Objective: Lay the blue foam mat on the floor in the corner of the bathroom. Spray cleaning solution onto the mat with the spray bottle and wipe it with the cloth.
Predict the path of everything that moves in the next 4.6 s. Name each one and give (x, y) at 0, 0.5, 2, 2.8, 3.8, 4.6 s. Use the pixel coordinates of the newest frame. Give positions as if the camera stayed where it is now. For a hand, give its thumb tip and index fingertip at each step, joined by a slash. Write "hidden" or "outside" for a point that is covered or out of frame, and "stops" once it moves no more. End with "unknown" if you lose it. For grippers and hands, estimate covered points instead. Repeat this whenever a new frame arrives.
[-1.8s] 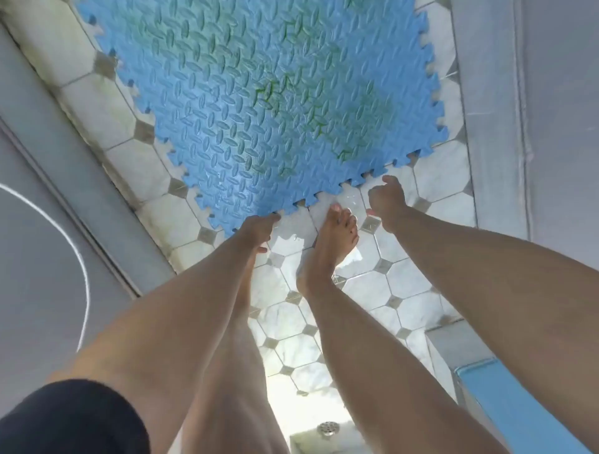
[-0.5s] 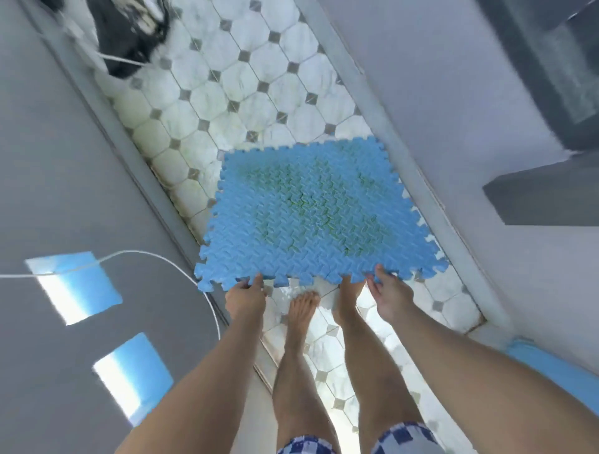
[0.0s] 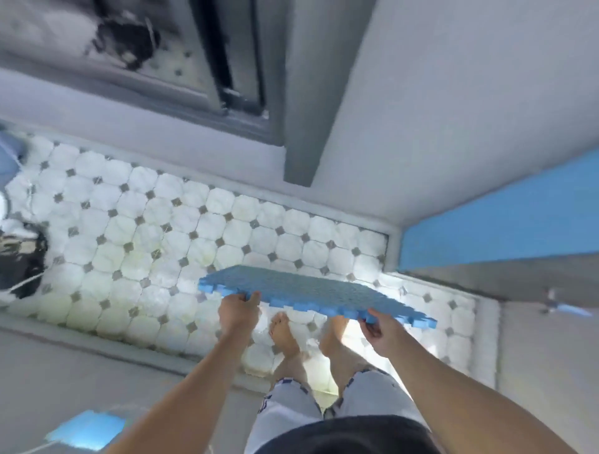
blue foam mat: (309, 290) (395, 336) (410, 351) (443, 368) (412, 346) (412, 346)
left hand: (257, 292)/(255, 313) (436, 328)/(414, 333) (526, 359)/(506, 342) (506, 343)/(511, 343) (530, 353)/(523, 343) outside
right hand: (365, 309)/(367, 311) (488, 447)/(485, 443) outside outside/(523, 453) (524, 443)/(518, 437) outside

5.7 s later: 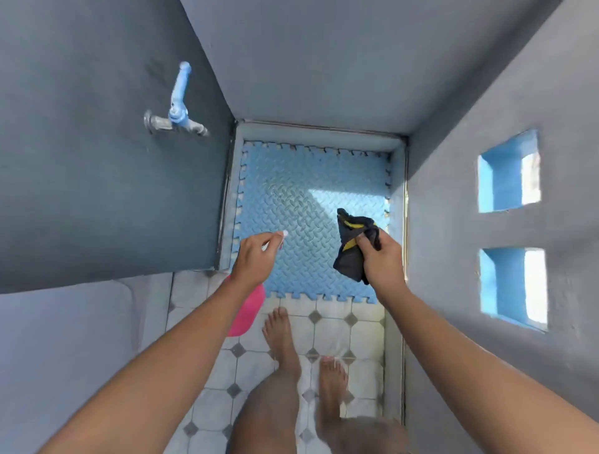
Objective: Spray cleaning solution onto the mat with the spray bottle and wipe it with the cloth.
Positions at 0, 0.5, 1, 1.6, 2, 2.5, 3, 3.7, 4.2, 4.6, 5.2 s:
pink spray bottle: (247, 307) (252, 289) (254, 301) (248, 301) (237, 311) (237, 309) (234, 310) (247, 303) (247, 302) (242, 311) (229, 316)
dark grey and yellow cloth: (355, 245) (331, 230) (334, 215) (326, 216) (328, 218) (327, 218) (327, 219) (328, 215) (333, 210) (328, 210) (263, 229)
left hand: (282, 230)/(278, 255) (280, 239)/(275, 258) (278, 261)/(276, 265) (269, 256)/(263, 270) (264, 268)/(256, 284) (275, 276)/(260, 284) (273, 279)/(258, 287) (287, 276)/(272, 282) (275, 264)/(263, 276) (263, 264)/(254, 280) (243, 272)/(237, 281)
right hand: (361, 236)/(357, 238) (330, 225)/(328, 227) (331, 213)/(329, 216) (324, 216)/(326, 218) (326, 218)/(327, 219) (325, 219)/(326, 220) (324, 220)/(325, 221) (328, 215)/(329, 216) (333, 209)/(333, 212) (329, 211)/(329, 213) (256, 248)/(253, 239)

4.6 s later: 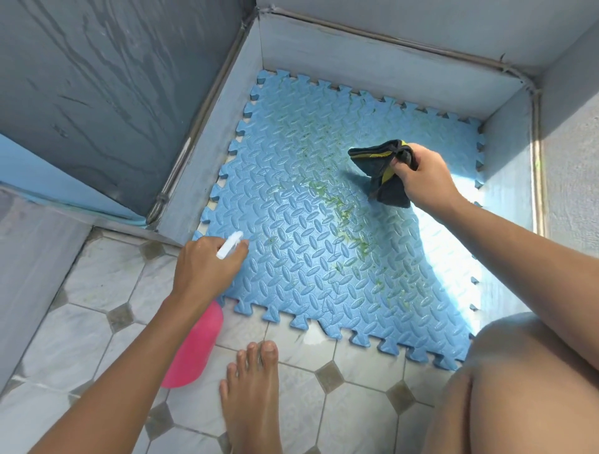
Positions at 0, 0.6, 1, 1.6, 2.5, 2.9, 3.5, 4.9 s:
pink spray bottle: (197, 337) (160, 336) (160, 335) (170, 332) (268, 282) (267, 289) (267, 299) (273, 282)
dark grey and yellow cloth: (384, 171) (261, 190) (254, 201) (299, 207) (473, 193) (474, 191) (450, 198) (454, 207)
left hand: (247, 239)/(223, 266) (200, 240)/(187, 263) (201, 237)/(191, 256) (235, 258)/(219, 270) (356, 228)/(318, 240) (354, 229)/(318, 235) (365, 278)/(324, 269) (362, 224)/(322, 230)
right hand: (394, 160)/(392, 166) (243, 216)/(242, 201) (258, 210)/(250, 196) (302, 220)/(297, 204) (481, 192)/(481, 190) (487, 189)/(488, 184) (439, 206)/(452, 204) (449, 205)/(462, 195)

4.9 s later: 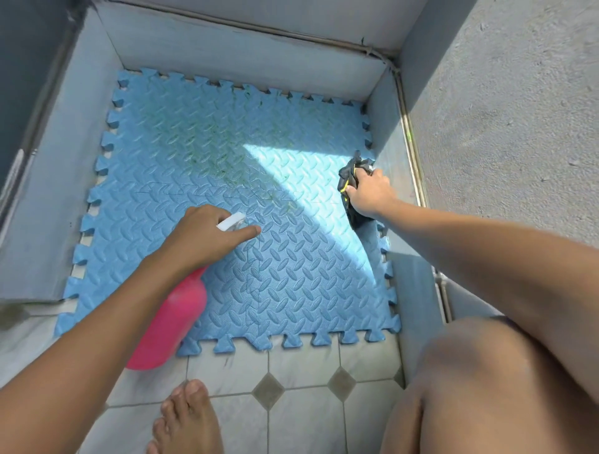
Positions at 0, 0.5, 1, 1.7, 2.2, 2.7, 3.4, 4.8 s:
pink spray bottle: (173, 314) (173, 297) (173, 266) (197, 212) (200, 191) (215, 185) (202, 190) (136, 255)
dark grey and yellow cloth: (354, 187) (354, 184) (289, 193) (358, 171) (358, 166) (357, 166) (303, 96) (318, 126)
left hand: (261, 225)/(221, 241) (246, 197)/(206, 221) (236, 172)/(202, 192) (270, 136)/(236, 154) (273, 129)/(238, 141) (277, 111)/(246, 127) (256, 111)/(226, 129) (211, 181)/(174, 197)
right hand: (349, 186)/(358, 175) (350, 183)/(359, 172) (288, 190)/(280, 180) (355, 166)/(361, 163) (354, 168)/(357, 166) (355, 166)/(357, 165) (296, 102)/(302, 103) (316, 138)/(316, 136)

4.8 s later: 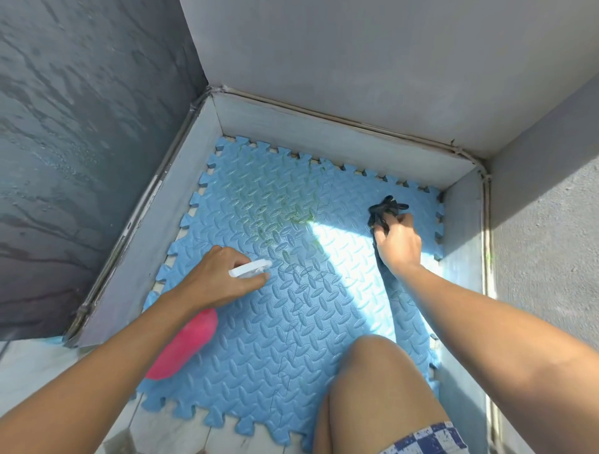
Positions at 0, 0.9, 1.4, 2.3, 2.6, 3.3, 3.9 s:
pink spray bottle: (187, 339) (186, 343) (201, 320) (189, 316) (177, 323) (169, 323) (159, 330)
dark grey and yellow cloth: (386, 212) (386, 213) (386, 212) (385, 212) (385, 212) (324, 177) (260, 230)
left hand: (267, 274)/(232, 281) (257, 259)/(227, 276) (265, 238)/(238, 256) (226, 212)/(207, 242) (224, 221)/(199, 251) (217, 225)/(188, 248) (214, 227)/(182, 253)
right hand: (381, 225)/(382, 220) (380, 227)/(385, 222) (381, 227)/(386, 222) (380, 229)/(386, 222) (380, 228)/(384, 221) (316, 189)/(321, 189) (262, 246)/(264, 239)

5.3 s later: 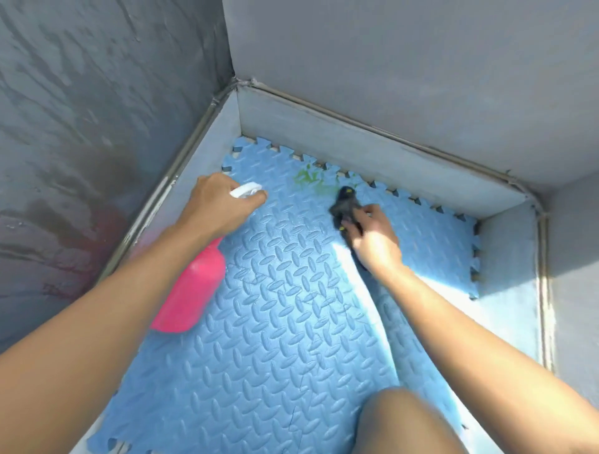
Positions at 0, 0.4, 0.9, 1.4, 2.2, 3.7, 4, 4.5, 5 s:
pink spray bottle: (192, 284) (202, 286) (200, 289) (193, 288) (143, 357) (136, 368) (176, 346) (192, 350) (130, 422)
dark grey and yellow cloth: (345, 209) (398, 207) (384, 202) (269, 150) (301, 160) (339, 232) (319, 249) (426, 217) (276, 242)
left hand: (268, 189)/(241, 214) (283, 194)/(249, 218) (292, 207)/(253, 219) (265, 189)/(236, 207) (215, 250)/(192, 259) (204, 245)/(200, 262) (270, 258)/(253, 273) (281, 249)/(260, 266) (210, 285)/(196, 310)
right hand: (346, 222)/(348, 215) (395, 218)/(400, 218) (380, 211)/(386, 210) (266, 162)/(270, 156) (298, 173)/(302, 167) (336, 246)/(340, 244) (325, 269)/(324, 258) (416, 228)/(423, 234) (282, 262)/(280, 248)

